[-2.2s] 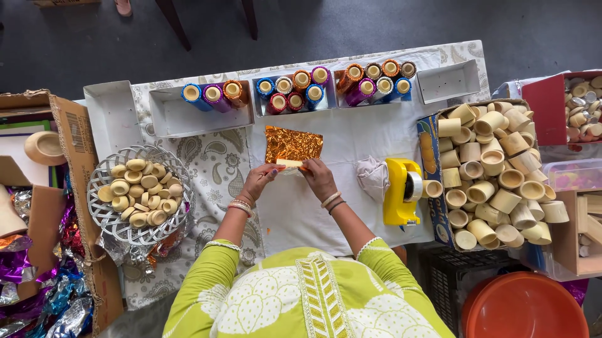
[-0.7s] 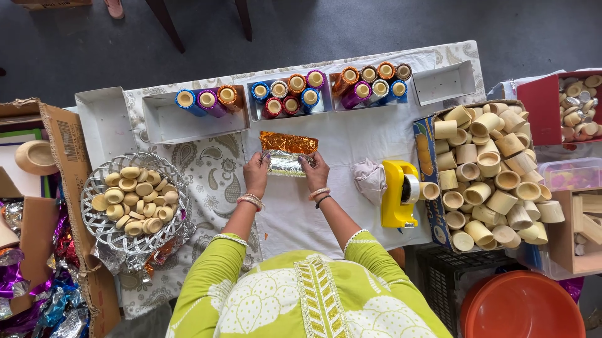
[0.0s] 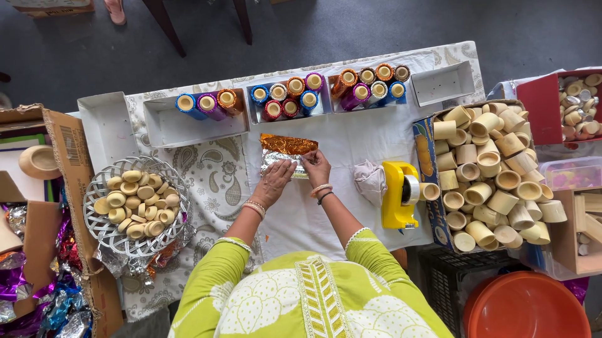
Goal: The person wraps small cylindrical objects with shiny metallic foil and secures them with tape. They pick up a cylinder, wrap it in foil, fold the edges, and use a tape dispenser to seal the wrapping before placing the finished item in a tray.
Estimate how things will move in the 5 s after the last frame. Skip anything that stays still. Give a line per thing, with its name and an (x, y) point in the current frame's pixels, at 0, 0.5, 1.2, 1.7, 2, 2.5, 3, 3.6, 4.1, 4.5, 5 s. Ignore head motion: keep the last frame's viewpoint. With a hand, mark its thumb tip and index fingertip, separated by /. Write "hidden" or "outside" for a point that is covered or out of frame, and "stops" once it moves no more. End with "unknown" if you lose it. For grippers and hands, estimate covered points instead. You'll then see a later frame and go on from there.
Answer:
left hand: (287, 177)/(295, 163) (290, 179)/(295, 161) (287, 179)/(286, 158) stops
right hand: (302, 156)/(306, 156) (310, 159)/(316, 155) (295, 178)/(294, 156) (296, 179)/(297, 158) (302, 178)/(309, 156) (436, 212)/(436, 214) (414, 209)/(415, 208) (416, 213)/(416, 209) (412, 224)/(414, 222) stops

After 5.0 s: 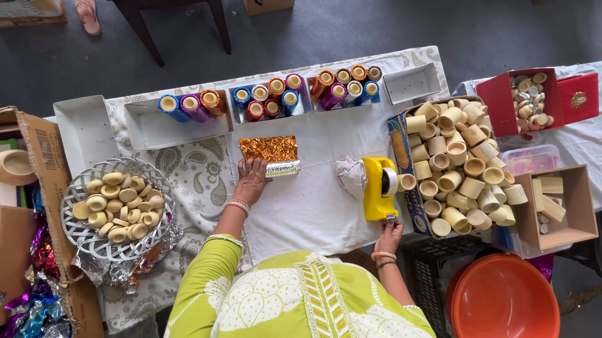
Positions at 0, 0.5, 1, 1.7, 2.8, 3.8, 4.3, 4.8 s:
left hand: (271, 179)/(266, 160) (271, 179)/(266, 160) (270, 178)/(266, 159) (272, 176)/(267, 158) (269, 178)/(266, 159) (271, 178)/(266, 160) (271, 180)/(265, 159) (256, 146)/(263, 135)
right hand: (392, 219)/(392, 217) (391, 216)/(390, 217) (392, 213)/(391, 215) (359, 215)/(359, 215) (272, 160)/(275, 157) (276, 178)/(271, 161) stops

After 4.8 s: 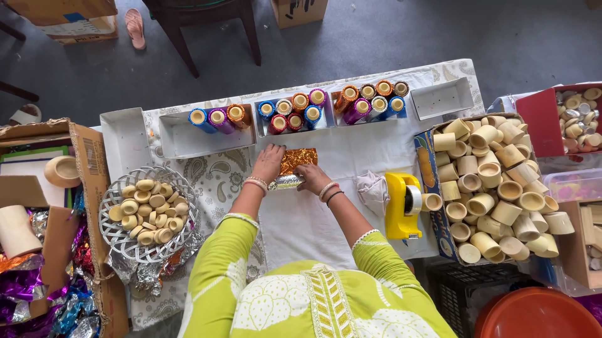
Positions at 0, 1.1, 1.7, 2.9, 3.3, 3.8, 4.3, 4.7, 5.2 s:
left hand: (277, 157)/(285, 146) (285, 170)/(285, 169) (284, 164)/(286, 158) (286, 184)/(289, 184) (285, 184)/(289, 182) (280, 191)/(282, 189) (281, 189)/(291, 180) stops
right hand: (298, 190)/(294, 173) (298, 185)/(293, 166) (298, 190)/(296, 170) (304, 176)/(299, 167) (307, 181)/(305, 177) (305, 181)/(306, 178) (310, 183)/(305, 177) (312, 181)/(317, 180) (302, 179)/(294, 173)

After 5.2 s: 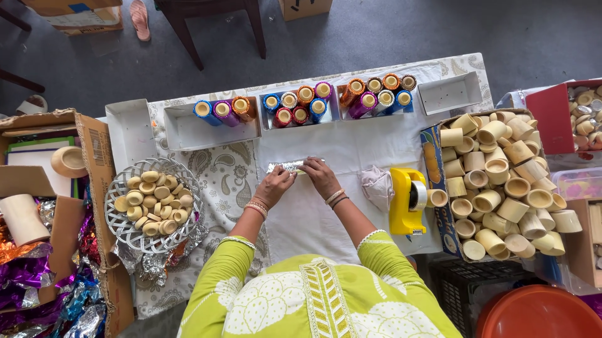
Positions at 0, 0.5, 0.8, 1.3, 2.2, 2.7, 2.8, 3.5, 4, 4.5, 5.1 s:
left hand: (288, 180)/(294, 174) (277, 185)/(280, 179) (283, 170)/(284, 164) (287, 173)/(292, 167) stops
right hand: (308, 172)/(299, 165) (304, 171)/(298, 164) (304, 171)/(299, 165) (307, 172)/(301, 168) (317, 182)/(307, 176) (302, 177)/(299, 168) (299, 176)/(297, 168) (406, 206)/(410, 203) (425, 221)/(428, 219) (427, 218)/(426, 221) (427, 232)/(432, 232)

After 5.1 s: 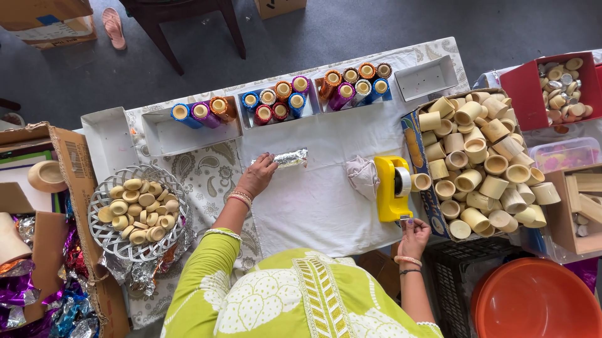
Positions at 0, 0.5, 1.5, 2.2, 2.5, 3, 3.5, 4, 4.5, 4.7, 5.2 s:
left hand: (270, 169)/(274, 164) (269, 168)/(274, 164) (269, 170)/(274, 164) (269, 171)/(275, 165) (269, 171)/(275, 165) (267, 169)/(273, 160) (262, 179)/(250, 155) (279, 180)/(262, 157) (283, 174)/(277, 156) stops
right hand: (411, 220)/(417, 220) (406, 222)/(407, 221) (288, 172)/(291, 171) (285, 164)/(292, 161) (284, 166)/(290, 163) (300, 168)/(305, 159) (280, 171)/(271, 155) (278, 177)/(276, 155) (280, 177)/(282, 156) (282, 180)/(286, 154) (291, 167)/(288, 161)

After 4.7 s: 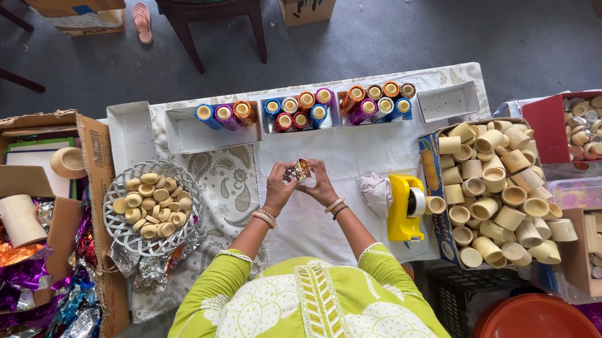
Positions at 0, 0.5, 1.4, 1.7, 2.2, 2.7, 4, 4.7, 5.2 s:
left hand: (297, 179)/(295, 163) (296, 178)/(293, 162) (291, 169)/(291, 164) (293, 177)/(294, 170) (289, 168)/(290, 162) stops
right hand: (296, 187)/(302, 162) (307, 174)/(304, 169) (303, 169)/(298, 165) (302, 171)/(298, 167) (299, 164)/(299, 160) (298, 182)/(299, 169) (306, 166)/(304, 163) (301, 168)/(302, 162) (300, 167)/(302, 162)

